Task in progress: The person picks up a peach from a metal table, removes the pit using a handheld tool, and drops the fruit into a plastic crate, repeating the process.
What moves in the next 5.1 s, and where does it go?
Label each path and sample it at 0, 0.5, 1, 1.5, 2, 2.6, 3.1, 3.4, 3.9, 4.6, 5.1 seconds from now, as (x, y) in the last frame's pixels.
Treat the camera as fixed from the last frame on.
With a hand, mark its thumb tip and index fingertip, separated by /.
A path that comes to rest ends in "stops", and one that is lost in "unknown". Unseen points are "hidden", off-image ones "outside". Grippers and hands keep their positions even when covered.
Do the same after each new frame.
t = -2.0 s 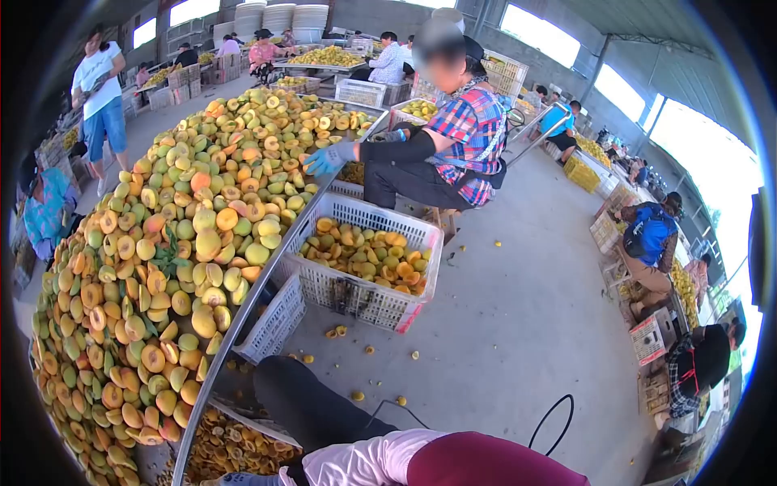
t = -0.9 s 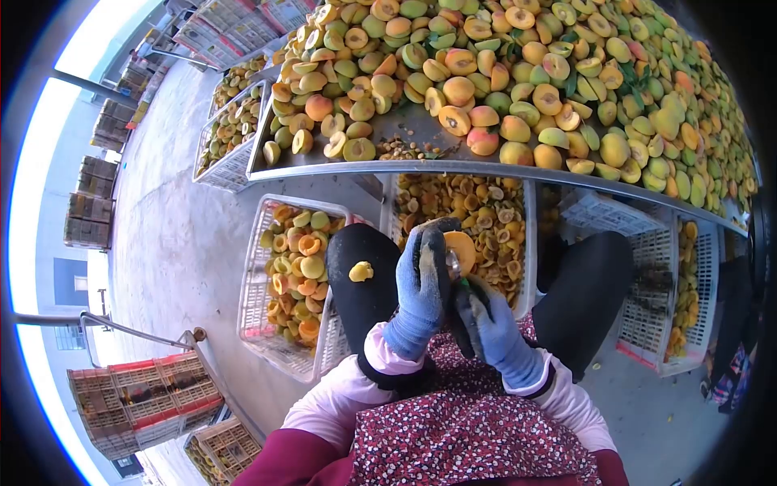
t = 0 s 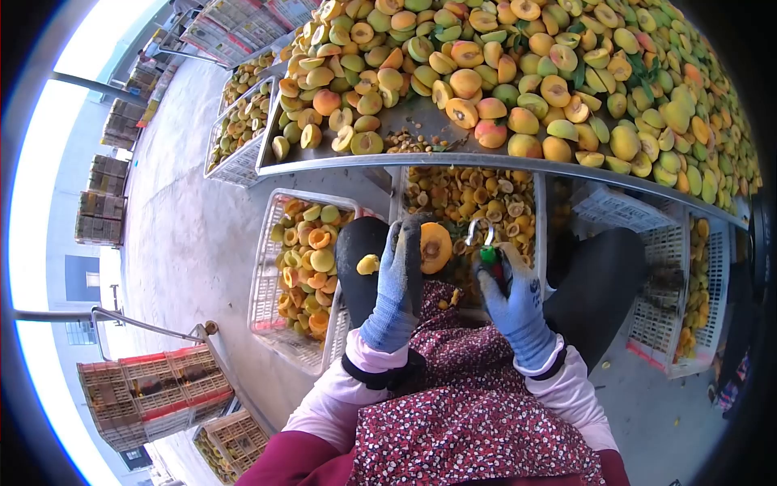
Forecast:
pitting tool with red and green handle: (487, 254) (451, 285) (456, 292) (487, 268) (485, 247) (487, 231) (480, 231) (505, 181) (496, 244) (489, 271) (487, 270)
orange peach half: (433, 247) (430, 234) (455, 243) (426, 236) (448, 253) hidden hidden hidden hidden hidden hidden
yellow-orange peach half: (367, 124) (367, 124) (367, 124) (367, 124) (367, 124) (367, 124) (409, 123) (482, 175) (478, 218) (482, 234) (495, 226)
left hand: (420, 232)/(427, 221) (433, 233)/(419, 207) (458, 253)/(443, 213) (441, 249)/(419, 206) (419, 225)/(442, 220) (324, 183)/(316, 183) (418, 130)/(399, 121) (465, 165)/(462, 160) (463, 202)/(473, 194) (460, 216)/(476, 209) (476, 216)/(484, 205)
right hand: (477, 270)/(486, 254) (457, 301)/(459, 283) (465, 311)/(464, 275) (490, 290)/(482, 301) (476, 270)/(492, 244) (482, 242)/(495, 237) (477, 242)/(486, 230) (492, 201)/(495, 178) (494, 257)/(504, 240) (485, 286)/(492, 257) (480, 294)/(485, 269)

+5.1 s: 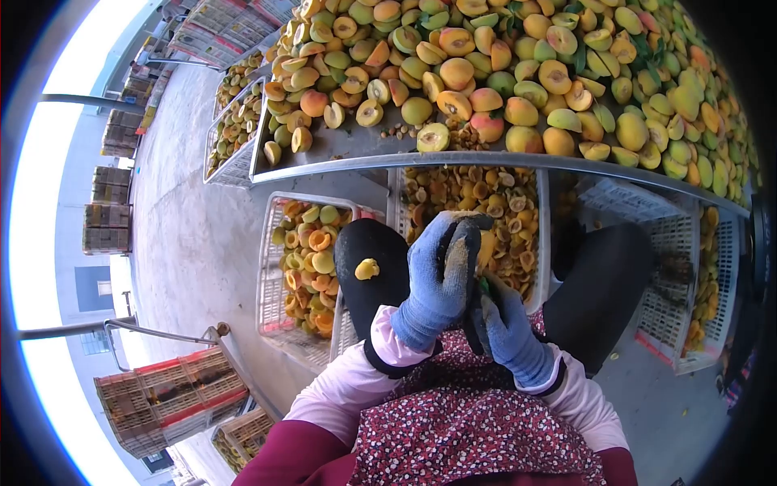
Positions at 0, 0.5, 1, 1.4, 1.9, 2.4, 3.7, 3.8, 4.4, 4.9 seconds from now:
pitting tool with red and green handle: (482, 283) (498, 286) (509, 263) (495, 272) (493, 266) (487, 299) (484, 259) (482, 263) (513, 209) (485, 249)
yellow-orange peach half: (483, 248) (508, 249) (457, 235) (445, 277) (411, 262) (445, 257) (336, 222) hidden hidden hidden
yellow-green peach half: (432, 137) (432, 137) (432, 137) (432, 137) (432, 137) (432, 137) (432, 137) (432, 137) (439, 137) (457, 216)
left hand: (463, 234)/(474, 220) (494, 210)/(512, 228) (422, 210)/(455, 208) (410, 244)/(434, 232) (405, 254)/(421, 234) (441, 245)/(446, 221) (334, 221)/(325, 211) (310, 226)/(296, 222) (449, 139)/(437, 130) (446, 211)/(450, 184)
right hand: (474, 308)/(479, 282) (509, 276)/(486, 306) (521, 250)/(501, 283) (492, 287)/(499, 267) (487, 280)/(485, 272) (480, 315)/(478, 287) (479, 274)/(474, 263) (479, 276)/(471, 266) (509, 230)/(507, 219) (482, 265)/(494, 242)

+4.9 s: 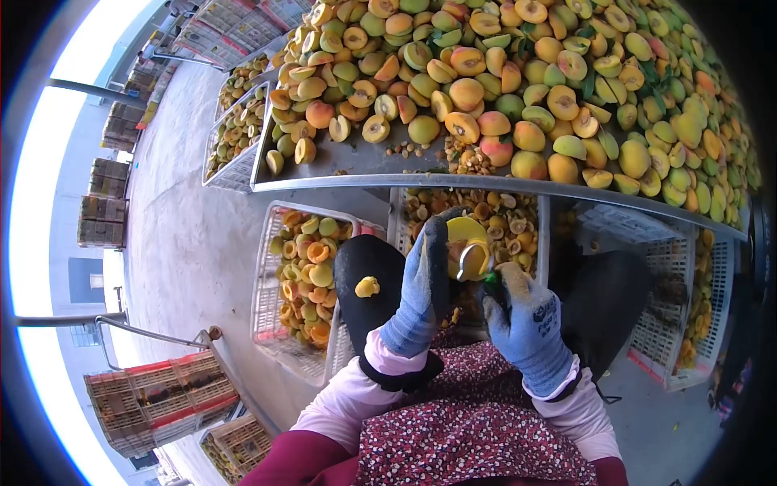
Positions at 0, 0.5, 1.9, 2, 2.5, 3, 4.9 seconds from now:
pitting tool with red and green handle: (490, 278) (483, 306) (488, 309) (493, 311) (487, 304) (481, 288) (526, 246)
yellow-green peach half: (466, 247) (479, 273) (501, 264) (501, 262) (489, 269) (439, 291) hidden
green-skinned peach half: (424, 129) (424, 129) (424, 129) (424, 129) (424, 129) (424, 129) (462, 251)
left hand: (456, 243)/(460, 214) (458, 258)/(470, 246) (481, 253)/(496, 237) (486, 252)/(499, 234) (462, 244)/(487, 245) (417, 276)/(427, 262) (465, 242)/(438, 210)
right hand: (487, 294)/(499, 272) (478, 322)/(491, 292) (501, 306)/(485, 300) (506, 299)/(480, 314) (502, 297)/(486, 328) (476, 303)/(489, 283) (518, 262)/(526, 248)

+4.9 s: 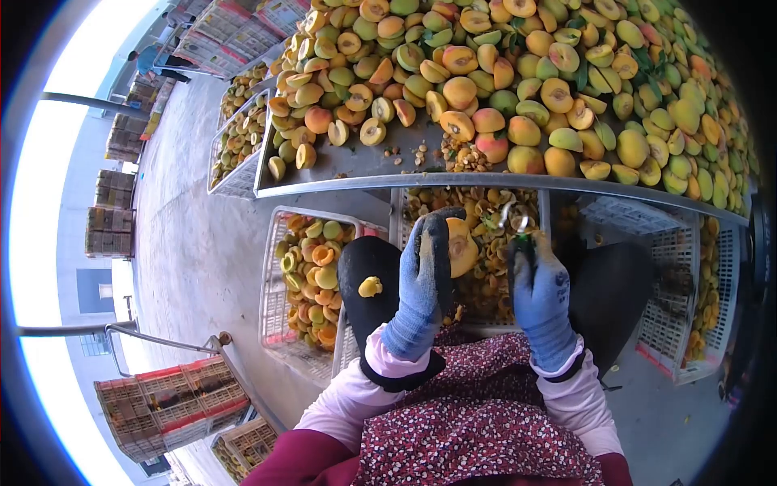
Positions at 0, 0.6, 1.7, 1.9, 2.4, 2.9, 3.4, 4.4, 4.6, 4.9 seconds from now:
pitting tool with red and green handle: (521, 241) (484, 301) (471, 287) (490, 282) (510, 245) (492, 252) (494, 213) (477, 316) (516, 288) (479, 279)
green-skinned peach half: (459, 248) (479, 273) (438, 290) (445, 299) (346, 257) hidden hidden hidden hidden hidden
yellow peach half: (373, 131) (373, 131) (373, 131) (373, 131) (373, 131) (375, 123) (462, 217) (475, 279) (456, 278) (439, 282)
left hand: (459, 238)/(433, 208) (459, 258)/(469, 236) (433, 267)/(429, 236) (439, 266)/(438, 238) (334, 245)/(336, 232) (383, 128)/(362, 121) (453, 220)/(454, 197) (459, 258)/(476, 249) (466, 272)/(454, 251) (455, 280)/(430, 249)
right hand: (514, 256)/(522, 242) (484, 316)/(492, 288) (475, 302)/(475, 283) (489, 303)/(496, 269) (506, 258)/(515, 241) (491, 267)/(501, 243) (487, 232)/(484, 216) (487, 305)/(465, 343) (521, 285)/(501, 315) (479, 298)/(489, 276)

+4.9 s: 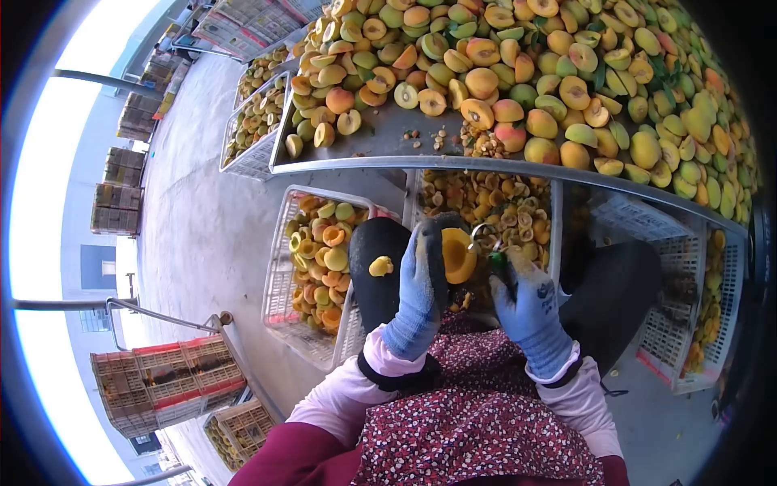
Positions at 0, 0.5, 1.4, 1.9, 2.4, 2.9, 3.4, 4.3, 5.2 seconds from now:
pitting tool with red and green handle: (495, 256) (505, 239) (525, 203) (496, 254) (503, 285) (500, 287) (546, 243) (522, 244) (494, 238)
yellow peach half: (456, 255) (412, 240) hidden hidden hidden hidden hidden hidden hidden
orange peach half: (431, 102) (431, 102) (452, 157) (487, 225) (510, 241) (502, 251) (473, 230) (449, 251) (450, 243)
left hand: (472, 254)/(449, 223) (374, 215)/(392, 200) (461, 156)/(454, 143) (470, 208)/(481, 199) (492, 221)/(506, 218) (490, 224)/(506, 231) (459, 216)/(467, 203) (420, 234)/(439, 225) (433, 220)/(432, 203)
right hand: (494, 276)/(505, 254) (503, 247)/(513, 242) (518, 221)/(518, 210) (492, 270)/(503, 247) (515, 278)/(494, 302) (514, 276)/(493, 307) (518, 262)/(530, 232) (526, 261)/(528, 243) (495, 259)/(510, 235)

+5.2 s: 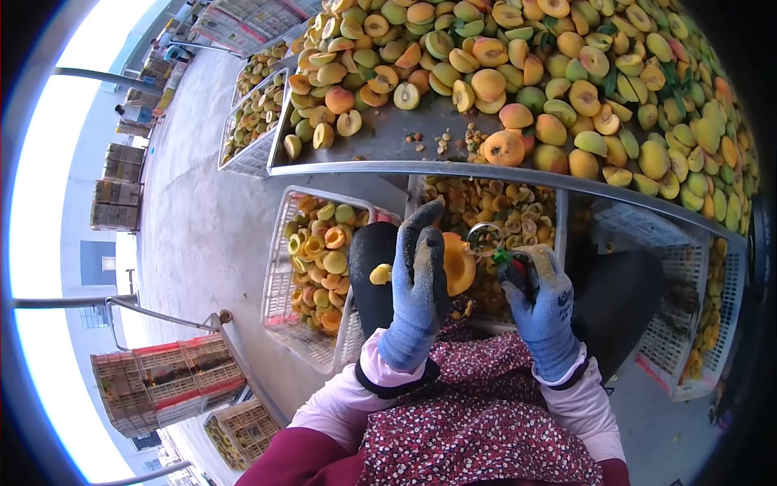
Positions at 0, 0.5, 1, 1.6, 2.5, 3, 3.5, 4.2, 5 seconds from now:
pitting tool with red and green handle: (500, 256) (537, 234) (526, 234) (496, 240) (508, 287) (511, 292) (509, 289) (518, 297) (513, 286)
orange peach half: (455, 264) (362, 248) hidden hidden hidden hidden hidden hidden hidden
pale yellow-green peach half: (407, 96) (407, 96) (406, 89) (484, 216) (499, 254) (507, 259) (506, 259) (521, 257) (470, 285)
left hand: (438, 239)/(437, 220) (346, 240)/(351, 224) (413, 96)/(392, 82) (472, 198)/(482, 190) (482, 239)/(495, 227) (489, 252)/(500, 230) (485, 247)/(500, 225) (520, 236)/(529, 228) (473, 273)/(469, 239)
right hand: (501, 279)/(517, 254) (541, 250)/(541, 241) (517, 251)/(532, 234) (497, 260)/(509, 236) (499, 305)/(515, 276) (499, 313)/(507, 290) (500, 307)/(509, 280) (525, 285)/(512, 315) (510, 303)/(521, 282)

